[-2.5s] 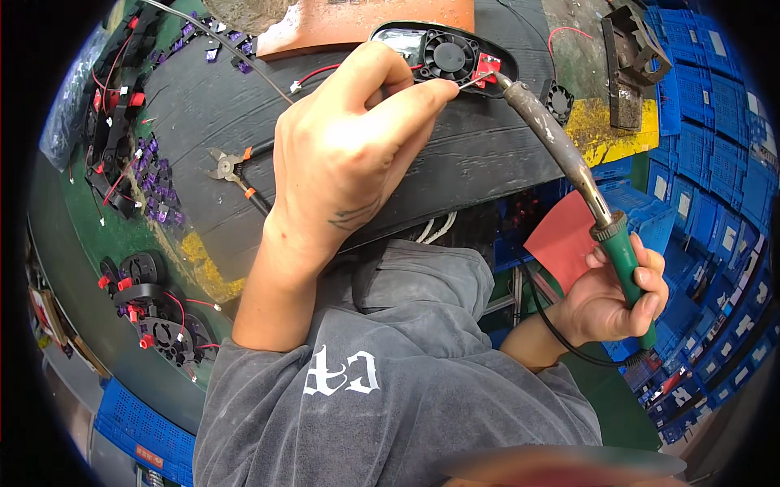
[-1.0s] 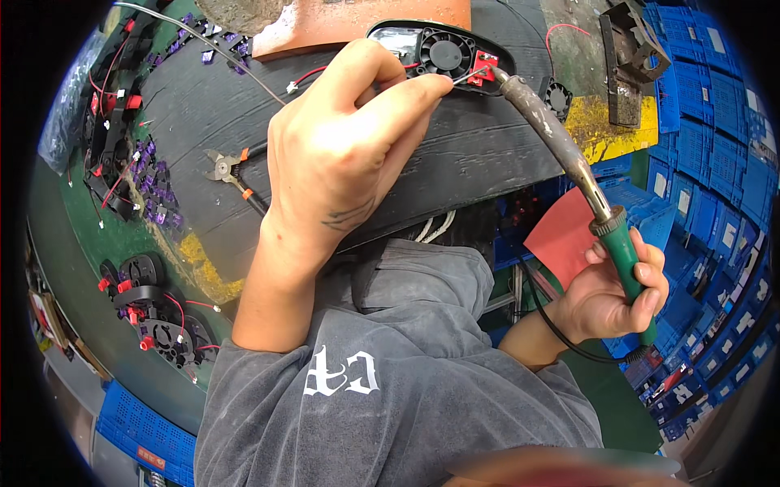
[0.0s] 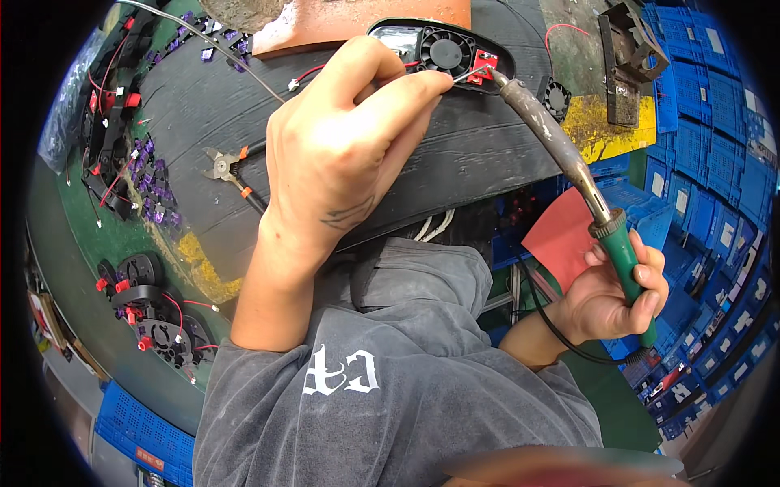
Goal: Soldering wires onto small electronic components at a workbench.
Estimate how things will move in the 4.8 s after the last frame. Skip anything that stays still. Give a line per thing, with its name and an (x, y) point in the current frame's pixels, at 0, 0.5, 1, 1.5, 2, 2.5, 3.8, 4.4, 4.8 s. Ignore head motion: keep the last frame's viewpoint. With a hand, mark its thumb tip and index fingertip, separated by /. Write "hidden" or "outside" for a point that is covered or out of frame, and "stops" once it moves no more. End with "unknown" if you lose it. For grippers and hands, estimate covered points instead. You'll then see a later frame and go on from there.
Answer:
silver solder wire: hidden (271, 97) (272, 98) (273, 96) (271, 98) hidden (286, 96) (291, 88) (292, 87)

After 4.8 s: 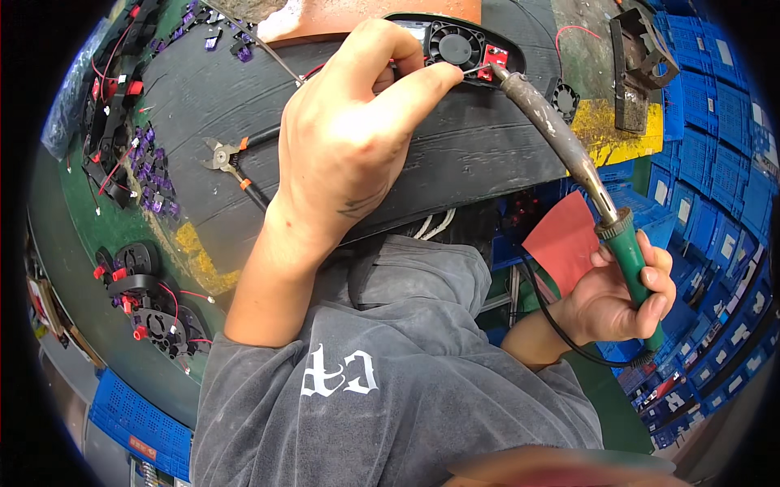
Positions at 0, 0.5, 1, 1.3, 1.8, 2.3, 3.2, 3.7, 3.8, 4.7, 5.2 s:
green-handled soldering iron: (600, 195) (604, 199) (595, 191) (606, 196) (621, 219) (628, 215) (622, 205) (627, 186) (629, 190) (619, 259) (612, 249)
silver solder wire: (296, 79) (275, 84) (226, 96) (194, 115) (220, 113) stops
black oval fan housing with red board: (451, 49) (451, 49) (451, 49) (451, 49) (466, 50) (346, 202) (84, 81) hidden hidden hidden hidden
black oval fan housing with red board: hidden hidden hidden hidden hidden hidden hidden (106, 287) (112, 287) (217, 251) (427, 120)
left hand: (418, 91)/(443, 70) (414, 70)/(439, 54) (379, 64)/(411, 31) (338, 73)/(348, 29) (478, 79)/(530, 4) (366, 256)/(356, 137) unknown
right hand: (664, 309)/(647, 271) (661, 309)/(646, 272) (658, 299)/(641, 262) (660, 302)/(650, 270) (652, 310)/(650, 285) (648, 291)/(644, 264) (652, 289)/(646, 262) (661, 277)/(652, 241) (662, 277)/(654, 243) (630, 335)/(630, 306) (631, 333)/(631, 309)

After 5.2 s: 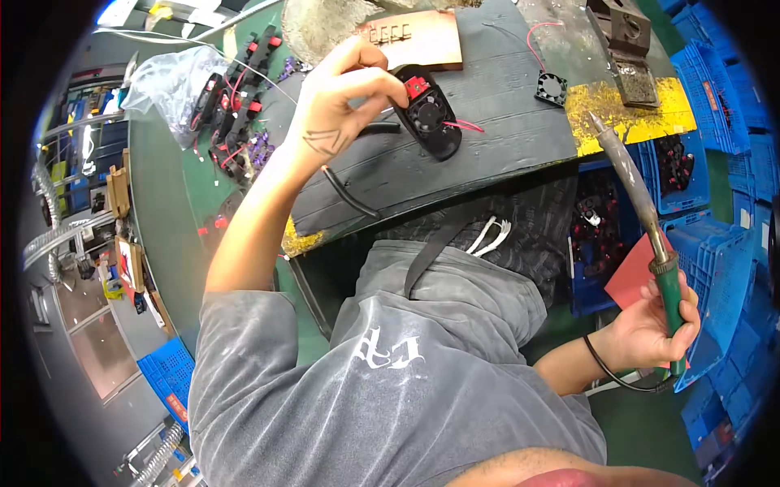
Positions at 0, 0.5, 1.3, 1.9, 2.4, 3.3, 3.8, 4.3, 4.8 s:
green-handled soldering iron: (652, 231) (652, 186) (638, 185) (632, 173) (622, 151) (593, 130) (584, 125) stops
silver solder wire: (284, 93) (284, 93) (284, 93) (315, 120) (285, 104) (317, 64) stops
black oval fan housing with red board: (425, 113) (429, 95) (432, 71) stops
left hand: (388, 103)/(400, 95) (437, 105)/(414, 66) (411, 95)/(410, 62) (338, 131)/(334, 116) (345, 128)/(346, 111) (386, 103)/(410, 72) stops
right hand: (689, 335)/(684, 300) (708, 296)/(694, 257) (702, 282)/(687, 247) (705, 272)/(685, 232) (710, 252)/(683, 211) (689, 204)/(653, 166) (680, 196)/(644, 161) stops

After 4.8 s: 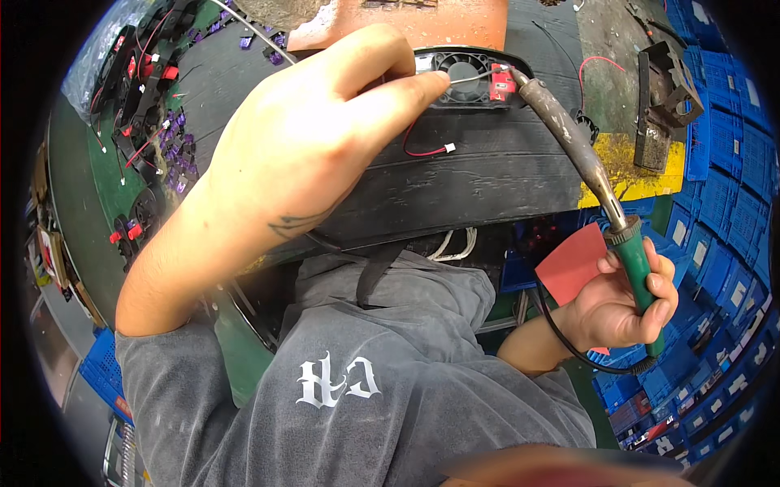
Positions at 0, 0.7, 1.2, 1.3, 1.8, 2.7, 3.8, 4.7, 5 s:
green-handled soldering iron: (608, 202) (611, 204) (617, 208) (617, 210) (613, 212) (606, 209) (608, 213) (593, 213) (600, 217)
silver solder wire: (290, 60) (288, 71) (296, 70) (300, 69) (308, 67) (314, 67) (308, 76) (313, 73) (314, 72)
left hand: (382, 109)/(432, 80) (379, 118)/(432, 83) (392, 119)/(444, 90) (394, 118)/(446, 90) (396, 119)/(450, 90) (398, 114)/(452, 89) (385, 122)/(445, 94) (396, 118)/(446, 91) (398, 116)/(446, 90)
right hand: (666, 315)/(653, 276) (667, 315)/(650, 280) (668, 322)/(658, 282) (667, 325)/(658, 285) (666, 327)/(656, 287) (664, 321)/(651, 283) (663, 326)/(650, 289) (659, 325)/(638, 289) (659, 328)/(644, 292)

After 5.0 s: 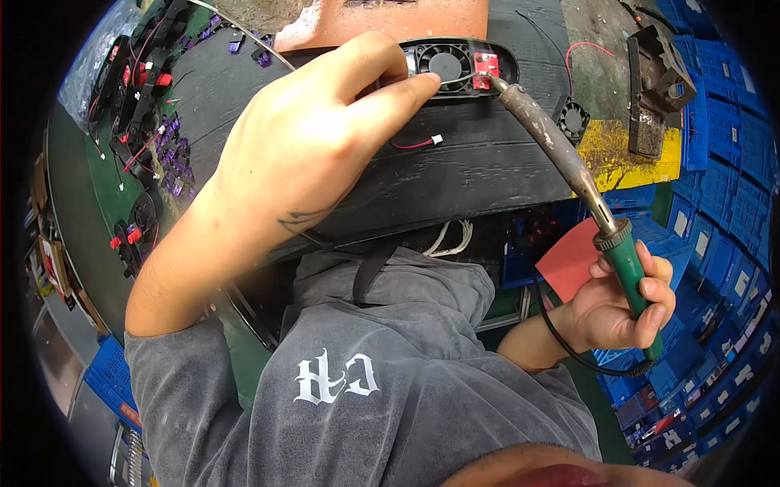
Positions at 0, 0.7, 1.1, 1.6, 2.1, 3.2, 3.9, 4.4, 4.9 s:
silver solder wire: (291, 67) (298, 63) (301, 65) (295, 65) (294, 66) (304, 58) (234, 105) (221, 109) (207, 102)
left hand: (383, 109)/(428, 80) (381, 110)/(437, 80) (384, 109)/(441, 79) (389, 101)/(432, 77) (387, 104)/(431, 76) (399, 94)/(445, 71) (351, 111)/(393, 91) (338, 109)/(371, 72) (374, 96)/(405, 21)
right hand: (662, 317)/(644, 280) (664, 314)/(646, 276) (664, 312)/(644, 277) (663, 314)/(645, 277) (662, 317)/(644, 281) (668, 313)/(649, 276) (664, 308)/(644, 271) (661, 300)/(641, 261) (657, 304)/(638, 262)

